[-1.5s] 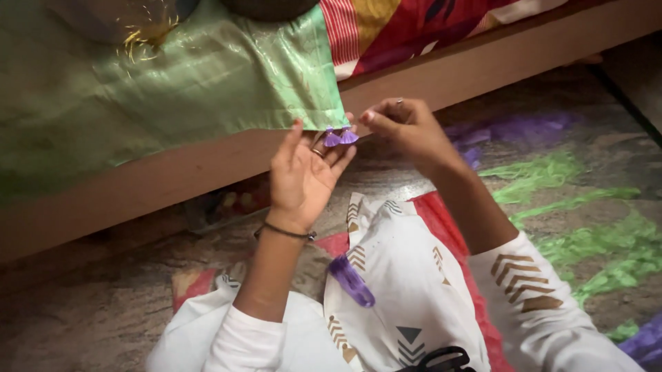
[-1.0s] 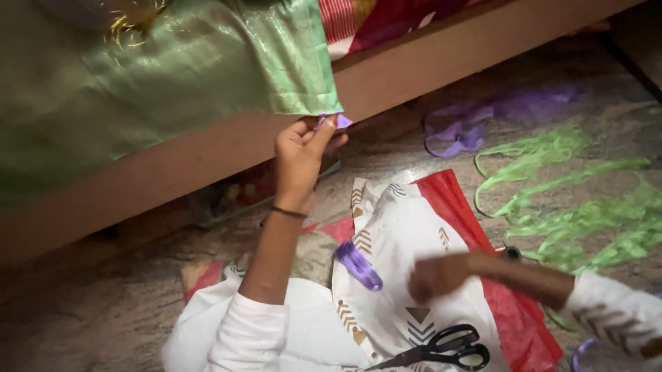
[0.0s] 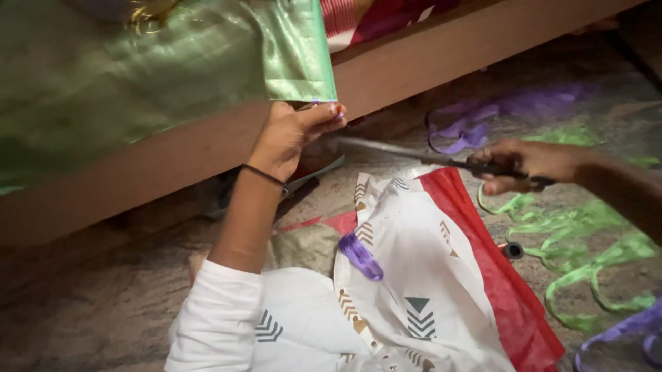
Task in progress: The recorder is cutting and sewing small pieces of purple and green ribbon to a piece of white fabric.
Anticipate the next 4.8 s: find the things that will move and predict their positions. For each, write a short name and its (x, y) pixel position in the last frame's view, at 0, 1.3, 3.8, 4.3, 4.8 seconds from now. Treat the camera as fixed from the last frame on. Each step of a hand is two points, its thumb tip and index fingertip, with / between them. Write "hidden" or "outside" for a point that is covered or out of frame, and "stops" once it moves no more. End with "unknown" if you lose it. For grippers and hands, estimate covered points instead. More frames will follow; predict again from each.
black scissors: (455, 163) (464, 188) (424, 320) stops
green silk thread bundle: (559, 137) (559, 137) (559, 137) (559, 137) (548, 126)
small purple tassels: (333, 110) (319, 113) (305, 115) stops
left hand: (333, 107)/(334, 103) (313, 102)/(325, 96) unknown
right hand: (485, 188)/(497, 185) (480, 223)/(484, 207) (428, 324)/(420, 317) (477, 220)/(475, 215) (470, 199)/(472, 197)

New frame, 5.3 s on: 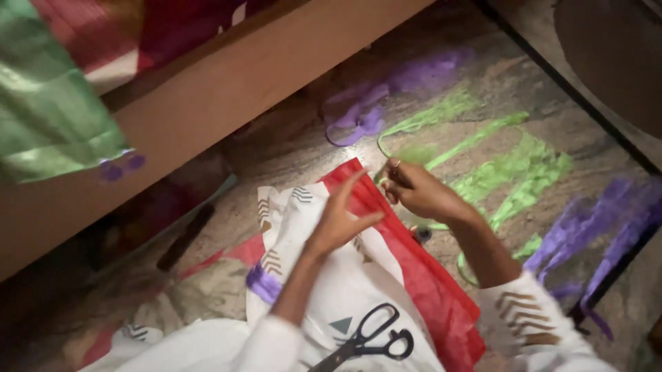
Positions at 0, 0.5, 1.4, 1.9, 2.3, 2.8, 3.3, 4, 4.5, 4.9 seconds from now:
green silk thread bundle: (429, 117) outside hidden hidden outside outside outside outside outside outside
sewing needle: hidden hidden hidden hidden hidden hidden hidden hidden (321, 289) (238, 308)
left hand: (377, 215)/(364, 174) (257, 246)/(268, 255) (243, 359)/(235, 355) (242, 342)/(235, 336) (205, 294)/(196, 288) (197, 264)/(192, 257) (192, 268)/(189, 262) (211, 300)/(212, 290) (219, 311)/(222, 302) (209, 318)/(214, 308)
right hand: (388, 182)/(388, 182) (381, 208)/(383, 213) (256, 350)/(257, 348) (261, 315)/(260, 315) (259, 143)/(257, 142) (205, 126)/(202, 124) (210, 137)/(207, 134) (323, 253)/(317, 237) (314, 246)/(319, 245) (262, 311)/(240, 309)

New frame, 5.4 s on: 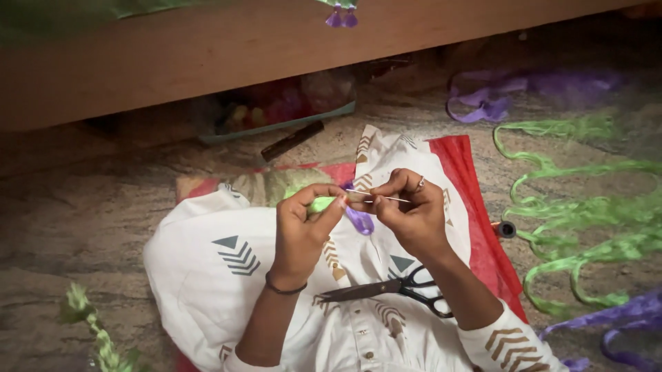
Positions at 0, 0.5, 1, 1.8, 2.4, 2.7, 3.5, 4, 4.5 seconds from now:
green silk thread bundle: (302, 191) (302, 190) (295, 193) (294, 204) (301, 207) (304, 201) (351, 183) (497, 106) (428, 172)
left hand: (342, 202)/(346, 196) (337, 197)/(341, 194) (325, 194)/(331, 196) (308, 197)/(326, 203) (350, 231)/(335, 213) (337, 212)/(336, 208) (267, 226)/(271, 220) (333, 234)/(338, 223) (300, 222)/(303, 216)
right hand: (378, 198)/(379, 198) (369, 201)/(375, 201) (353, 210)/(357, 211) (346, 199)/(348, 198) (351, 207)/(347, 213) (355, 198)/(347, 203) (414, 153)/(420, 161) (477, 124)/(479, 126) (451, 165)/(447, 170)

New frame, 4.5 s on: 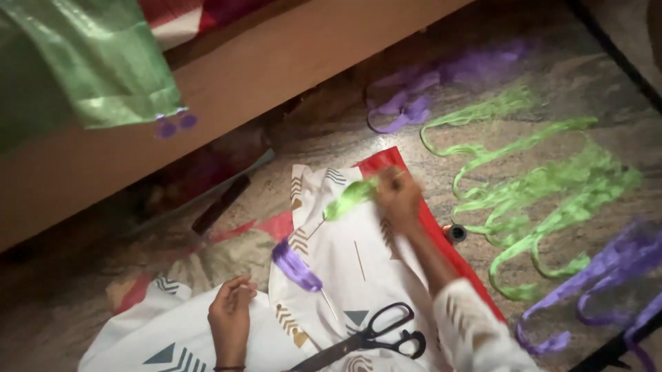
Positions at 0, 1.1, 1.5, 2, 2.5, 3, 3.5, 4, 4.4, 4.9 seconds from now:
green silk thread bundle: (478, 112) (450, 192) (267, 245) outside (173, 365) (167, 367) (159, 369) (160, 365) (161, 367) (168, 359)
sewing needle: (360, 260) (360, 260) (360, 260) (360, 260) (360, 260) (331, 272) (293, 288) (300, 284) (272, 286) hidden
left hand: (246, 285)/(249, 276) (438, 216)/(441, 213) (197, 268)/(209, 279) (231, 313)/(222, 293) (288, 332)/(286, 319) (262, 293)/(265, 287) (259, 305)/(262, 298) (263, 300)/(266, 295) (252, 296)/(257, 290) (245, 294)/(255, 289)
right hand: (379, 179)/(378, 184) (488, 186)/(484, 192) (358, 225)/(352, 223) (246, 305)/(242, 305) (308, 299)/(305, 300) (330, 252)/(330, 245) (286, 288)/(293, 287) (291, 285)/(301, 288) (284, 282)/(287, 286) (277, 287)/(279, 291)

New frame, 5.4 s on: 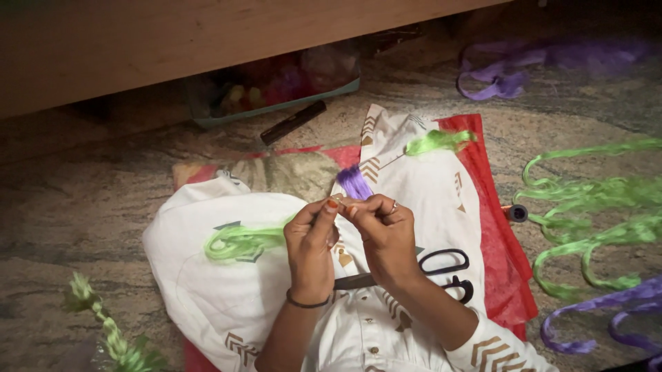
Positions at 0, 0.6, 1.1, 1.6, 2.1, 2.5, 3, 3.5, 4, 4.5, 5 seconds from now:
sewing needle: hidden hidden (346, 217) (356, 230) hidden hidden hidden hidden hidden hidden hidden
left hand: (328, 205)/(338, 204) (322, 210)/(332, 204) (332, 202)/(340, 201) (334, 208)/(334, 192) (351, 239)/(332, 217) (347, 237)/(333, 219) (345, 241)/(335, 224) (350, 244)/(339, 227) (350, 222)/(330, 224) (344, 210)/(344, 211) (345, 204)/(338, 199)
right hand: (355, 209)/(358, 215) (349, 216)/(351, 220) (347, 203)/(345, 193) (348, 201)/(345, 204) (342, 215)/(342, 214) (343, 217)/(340, 219) (341, 221)/(339, 226) (347, 220)/(342, 223) (353, 209)/(351, 215) (351, 219)/(344, 204) (354, 203)/(350, 202)

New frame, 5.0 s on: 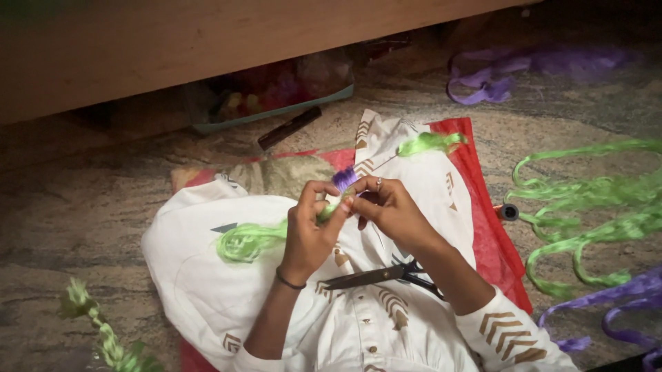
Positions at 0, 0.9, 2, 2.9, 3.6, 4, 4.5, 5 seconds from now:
green silk thread bundle: (251, 241) (256, 243) (249, 241) (355, 162) (309, 196) (301, 197) (310, 210) (337, 93)
sewing needle: hidden hidden (338, 201) hidden hidden (294, 254) hidden hidden
left hand: (341, 200)/(335, 196) (352, 211)/(338, 208) (327, 199)/(330, 203) (323, 212)/(325, 215) (233, 249)/(224, 242) (284, 257)/(280, 248) (274, 291)/(275, 290) (200, 289)/(193, 280)
right hand: (350, 200)/(347, 200) (353, 202)/(349, 205) (347, 208)/(345, 197) (379, 140)/(387, 148) (312, 230)/(308, 223) (295, 257)/(297, 251) (324, 213)/(329, 213) (343, 50)/(359, 62)

